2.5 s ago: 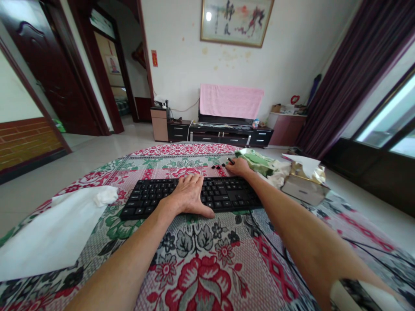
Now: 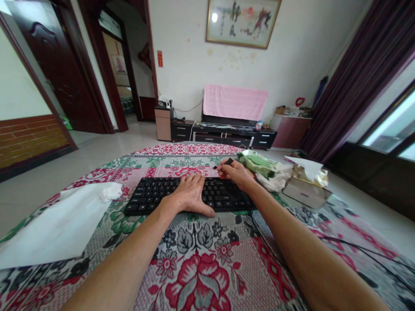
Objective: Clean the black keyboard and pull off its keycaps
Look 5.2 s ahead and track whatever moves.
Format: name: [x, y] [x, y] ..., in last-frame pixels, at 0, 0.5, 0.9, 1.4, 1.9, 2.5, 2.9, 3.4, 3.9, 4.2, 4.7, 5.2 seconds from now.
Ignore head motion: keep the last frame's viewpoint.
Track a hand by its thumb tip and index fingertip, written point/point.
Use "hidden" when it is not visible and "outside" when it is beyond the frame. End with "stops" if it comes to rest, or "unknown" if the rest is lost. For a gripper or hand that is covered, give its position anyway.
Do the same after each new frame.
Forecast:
black-handled keycap puller: [227, 163] [219, 165] [215, 167] [216, 165] [220, 161] [228, 159] [225, 158] [228, 164] [227, 166] [226, 166] [219, 171] [219, 170]
right hand: [221, 166]/[220, 164] [213, 171]/[214, 169] [211, 173]/[213, 172] [212, 169]/[213, 171] [214, 165]/[215, 169] [225, 164]/[223, 167] [223, 163]/[218, 166] [226, 162]/[224, 166] [227, 168]/[227, 167] [227, 164]/[227, 163] [220, 168]/[221, 168] [219, 167]/[221, 167]

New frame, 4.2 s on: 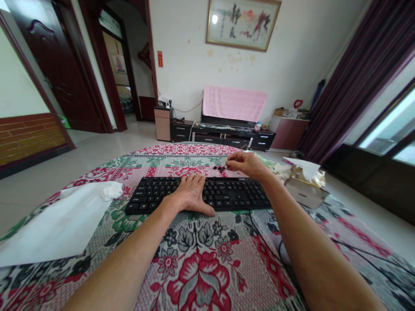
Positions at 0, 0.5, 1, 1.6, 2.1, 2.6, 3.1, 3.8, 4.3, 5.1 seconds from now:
black-handled keycap puller: [226, 167] [219, 171] [219, 171] [217, 171] [219, 171] [220, 169] [213, 167] [221, 161] [223, 163] [213, 168]
black keycap: hidden hidden hidden [212, 178] [212, 178] [206, 173] [205, 172] [213, 169] hidden hidden
left hand: [214, 217]/[208, 176] [214, 216]/[207, 177] [214, 216]/[208, 177] [214, 216]/[208, 177] [215, 216]/[207, 177] [214, 216]/[207, 176] [215, 216]/[207, 176] [214, 216]/[207, 175] [207, 215]/[202, 174] [203, 213]/[195, 175]
right hand: [227, 164]/[227, 163] [220, 168]/[221, 168] [219, 168]/[221, 168] [217, 170]/[220, 168] [217, 170]/[220, 168] [216, 172]/[218, 170] [210, 171]/[209, 168] [218, 164]/[216, 162] [219, 164]/[222, 161] [210, 172]/[209, 168]

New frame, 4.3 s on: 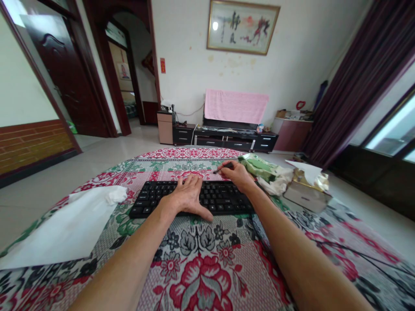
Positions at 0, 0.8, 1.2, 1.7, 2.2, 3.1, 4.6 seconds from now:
black-handled keycap puller: [224, 167] [215, 172] [215, 171] [214, 171] [214, 171] [212, 170] [222, 162]
right hand: [220, 168]/[223, 165] [211, 176]/[210, 172] [211, 176]/[211, 170] [211, 177]/[209, 173] [209, 176]/[209, 174] [207, 176]/[208, 175] [218, 163]/[219, 163]

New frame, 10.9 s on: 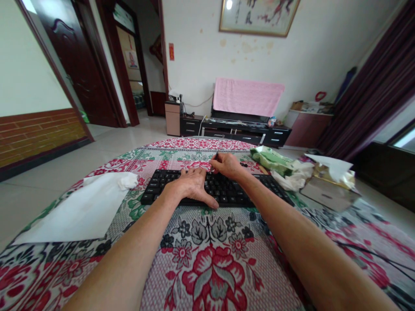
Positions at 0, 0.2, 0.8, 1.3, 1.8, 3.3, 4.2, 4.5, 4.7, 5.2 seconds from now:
black-handled keycap puller: [215, 158] [215, 158] [226, 152] [222, 155] [218, 154] [223, 155] [220, 155] [220, 153] [216, 152] [229, 148]
left hand: [216, 208]/[209, 168] [216, 208]/[209, 170] [215, 208]/[209, 169] [215, 207]/[208, 167] [211, 208]/[203, 167] [204, 206]/[198, 168] stops
right hand: [211, 162]/[211, 165] [210, 162]/[211, 165] [219, 154]/[220, 159] [219, 157]/[219, 157] [212, 155]/[213, 158] [217, 153]/[217, 157] [216, 155]/[217, 157] [216, 154]/[217, 155] [211, 154]/[212, 155] [223, 147]/[224, 147]

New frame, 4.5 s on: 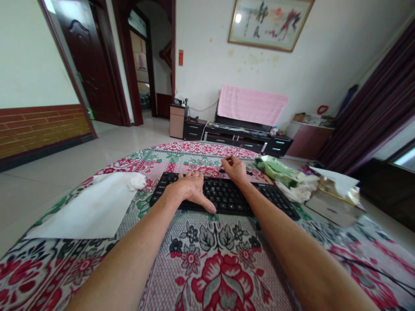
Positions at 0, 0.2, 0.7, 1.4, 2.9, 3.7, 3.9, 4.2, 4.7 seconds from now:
black-handled keycap puller: [228, 160] [224, 159] [237, 156] [231, 163] [227, 162] [223, 162] [222, 162] [219, 159] [214, 167]
right hand: [224, 160]/[224, 162] [219, 160]/[219, 162] [231, 155]/[231, 155] [226, 164]/[226, 164] [221, 163]/[220, 162] [218, 163]/[218, 166] [218, 163]/[218, 166] [214, 161]/[214, 162] [208, 169]/[208, 170]

